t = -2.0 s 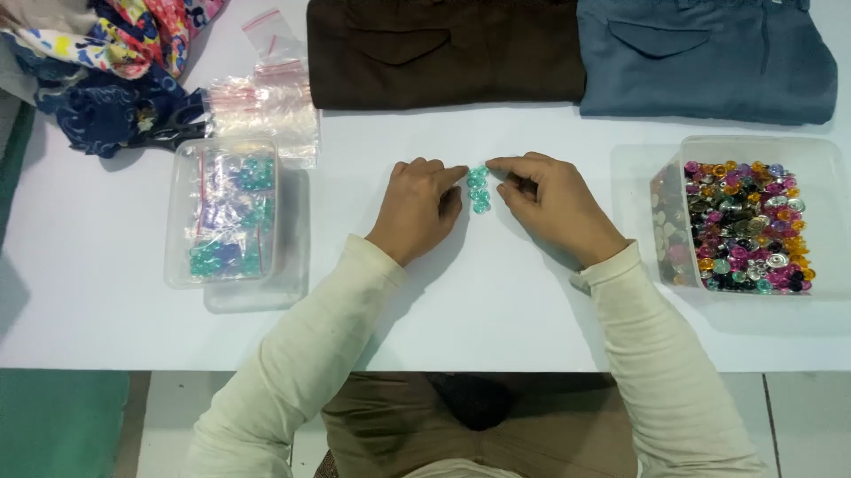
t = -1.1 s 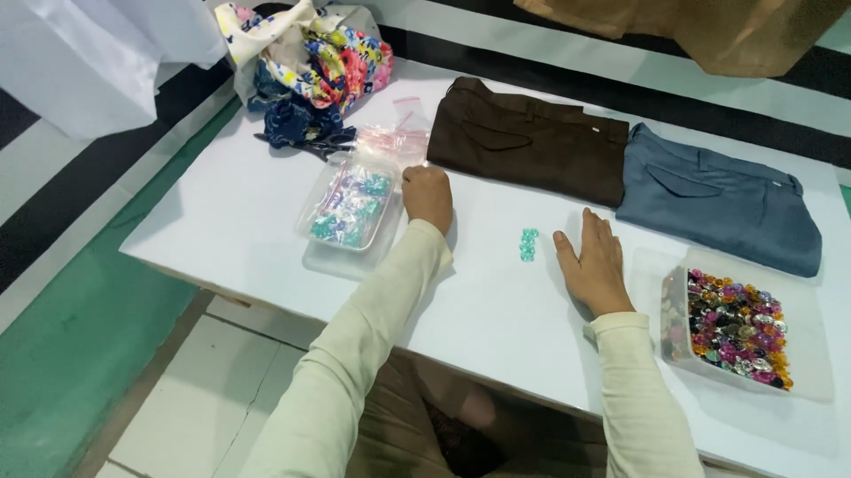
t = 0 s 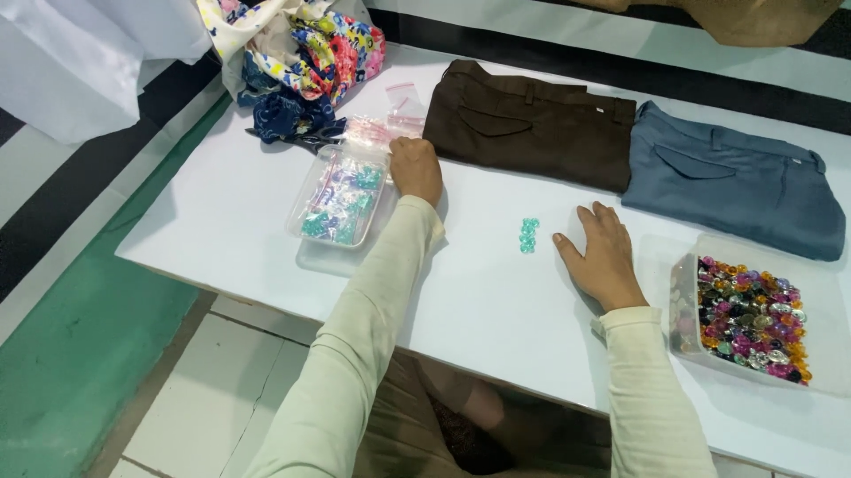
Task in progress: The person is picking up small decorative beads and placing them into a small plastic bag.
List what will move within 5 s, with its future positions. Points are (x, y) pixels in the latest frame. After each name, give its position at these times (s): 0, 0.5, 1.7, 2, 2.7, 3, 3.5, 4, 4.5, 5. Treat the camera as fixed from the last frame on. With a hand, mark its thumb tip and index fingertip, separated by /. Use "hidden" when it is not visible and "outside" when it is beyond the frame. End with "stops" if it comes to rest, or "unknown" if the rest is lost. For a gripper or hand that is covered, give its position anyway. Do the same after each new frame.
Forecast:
small clear zip bag: hidden (440, 123) (522, 152) (527, 146) (535, 153) (530, 160) (531, 164) (519, 162) (522, 174) (514, 167)
left hand: (416, 155)/(420, 158) (433, 131)/(437, 126) (539, 179)/(535, 163) (523, 168)/(527, 164) (533, 174)/(533, 177) (535, 184)/(531, 190) (524, 180)/(532, 175) (520, 180)/(530, 169) (514, 191)/(526, 164) (517, 187)/(519, 185)
right hand: (557, 234)/(580, 213) (559, 237)/(580, 213) (534, 179)/(531, 166) (534, 182)/(527, 165) (531, 185)/(529, 171) (539, 188)/(533, 186) (537, 188)/(535, 186) (531, 193)/(532, 162) (538, 183)/(530, 171) (519, 199)/(526, 189)

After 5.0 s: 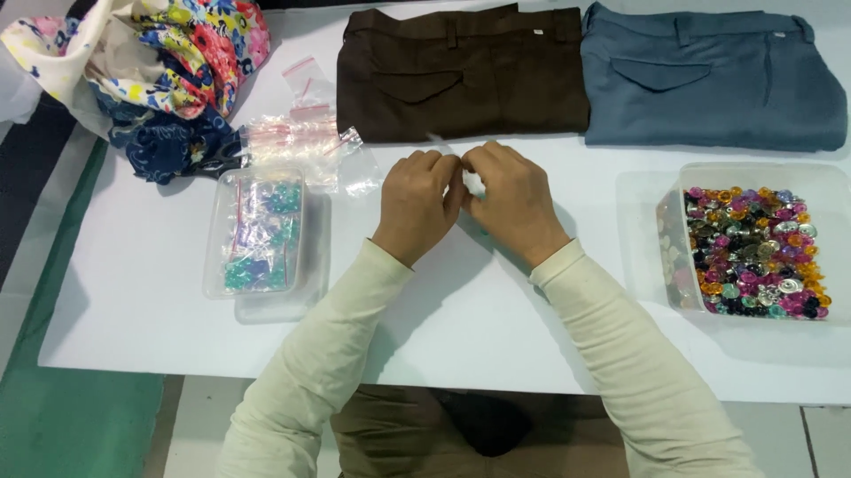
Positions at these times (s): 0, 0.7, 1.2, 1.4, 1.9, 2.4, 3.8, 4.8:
small clear zip bag: (445, 149) (453, 164) (452, 172) (452, 169) (462, 173) (459, 181) (447, 178) (443, 163)
left hand: (455, 172)/(457, 170) (449, 175)/(449, 167) (451, 175)/(448, 174) (449, 178)/(452, 163) (480, 189)/(474, 133) (489, 204)/(481, 150) (463, 192)/(463, 153) (461, 165)/(451, 129)
right hand: (463, 184)/(467, 171) (469, 176)/(468, 179) (467, 180)/(466, 173) (468, 173)/(468, 173) (479, 168)/(475, 180) (477, 164)/(475, 187) (506, 208)/(476, 190) (508, 145)/(495, 140)

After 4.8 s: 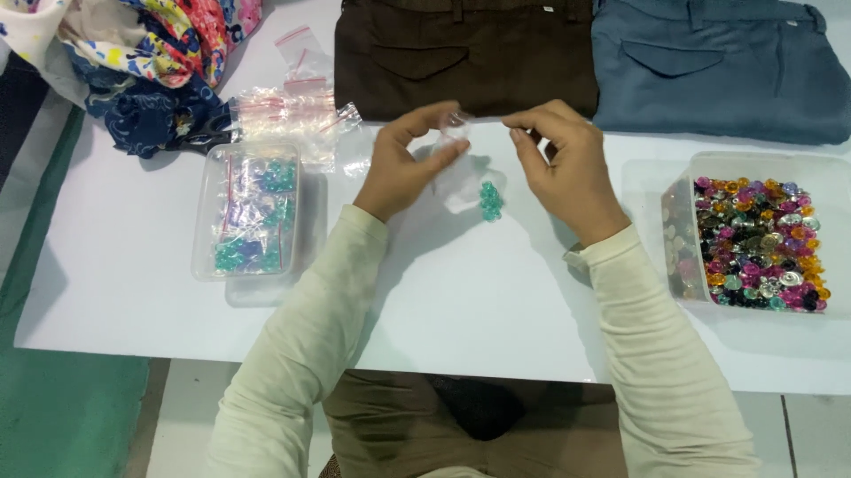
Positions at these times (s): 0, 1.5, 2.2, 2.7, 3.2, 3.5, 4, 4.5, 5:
small clear zip bag: (448, 146) (456, 156) (450, 144) (467, 164) (445, 129) (450, 133) (468, 167) (448, 140) (459, 156)
left hand: (467, 149)/(457, 110) (486, 168)/(473, 120) (475, 155)/(459, 113) (497, 177)/(491, 134) (466, 136)/(450, 98) (473, 148)/(457, 107) (494, 178)/(485, 134) (474, 144)/(455, 102) (484, 163)/(471, 120)
right hand: (516, 130)/(503, 124) (494, 133)/(490, 122) (501, 196)/(486, 180) (495, 149)/(490, 131) (502, 171)/(492, 156) (497, 200)/(477, 186) (501, 146)/(494, 137) (493, 209)/(501, 186) (496, 218)/(491, 204)

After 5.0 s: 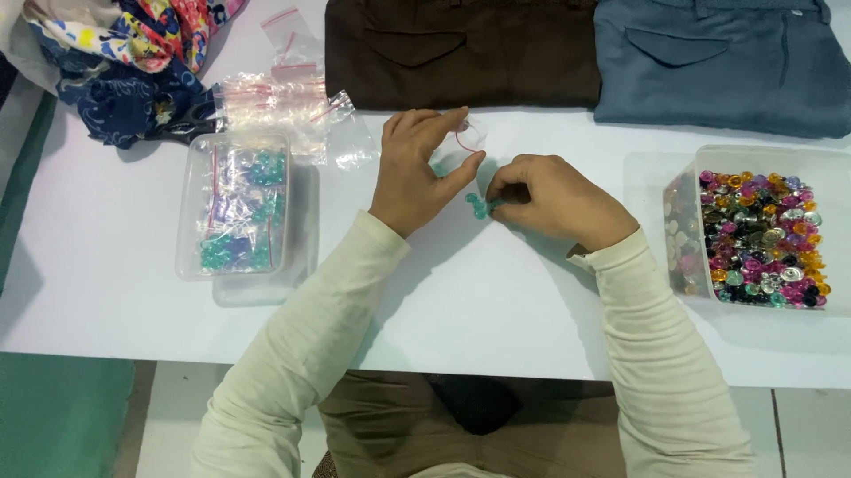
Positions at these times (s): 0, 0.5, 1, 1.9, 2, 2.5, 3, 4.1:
small clear zip bag: (456, 149) (469, 160) (449, 128) (469, 157) (458, 154) (450, 137) (474, 159) (457, 145)
bunch of teal beads: (479, 206) (478, 202) (485, 203) (458, 174) (458, 182) (438, 155) (451, 172) (439, 161)
left hand: (482, 156)/(469, 111) (500, 171)/(492, 125) (473, 135)/(456, 94) (497, 165)/(490, 123) (474, 135)/(468, 110) (478, 144)/(464, 94) (499, 175)/(493, 126) (484, 155)/(469, 108)
right hand: (494, 213)/(488, 199) (499, 153)/(501, 123) (510, 203)/(478, 196) (504, 132)/(498, 107) (523, 122)/(514, 111) (491, 209)/(484, 195) (508, 144)/(509, 131) (512, 165)/(504, 154)

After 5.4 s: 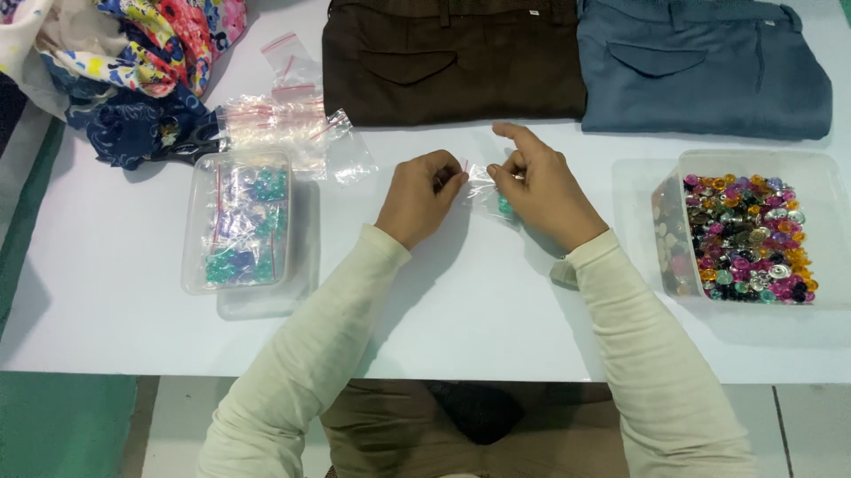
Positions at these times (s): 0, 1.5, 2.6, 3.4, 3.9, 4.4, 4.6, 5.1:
small clear zip bag: (484, 193) (472, 187) (471, 183) (479, 187) (479, 216) (470, 220) (471, 227) (472, 236)
bunch of teal beads: (505, 206) (488, 195) (487, 191) (485, 203) (472, 227) (460, 232) (462, 240) (467, 251)
left hand: (461, 178)/(459, 178) (443, 179)/(439, 181) (444, 177)/(439, 180) (456, 164)/(455, 166) (470, 184)/(477, 182) (476, 188)/(481, 188) (480, 199)/(483, 192) (470, 201)/(470, 201)
right hand: (495, 173)/(493, 133) (496, 176)/(492, 172) (488, 193)/(502, 194) (494, 198)/(491, 184) (494, 198)/(487, 186) (492, 197)/(489, 194) (495, 199)/(491, 197) (495, 204)/(492, 208)

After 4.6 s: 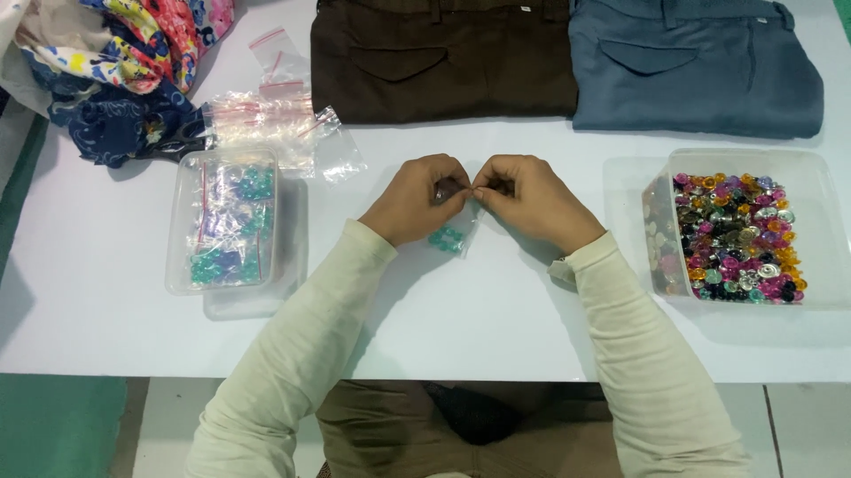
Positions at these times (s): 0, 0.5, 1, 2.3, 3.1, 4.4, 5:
small clear zip bag: (456, 226) (457, 235) (458, 242) (459, 215) (214, 188) (232, 192) (219, 193)
bunch of teal beads: (447, 239) (451, 249) (456, 257) (453, 239) (200, 191) (246, 186) (233, 192)
left hand: (465, 197)/(468, 190) (455, 200)/(455, 200) (440, 204)/(441, 205) (447, 224)/(458, 203) (193, 206)/(163, 173) (214, 252)/(210, 207) (384, 302)/(380, 250)
right hand: (479, 197)/(476, 196) (480, 203)/(477, 207) (476, 211)/(474, 215) (455, 215)/(456, 184) (230, 206)/(222, 165) (215, 275)/(236, 228) (417, 188)/(430, 152)

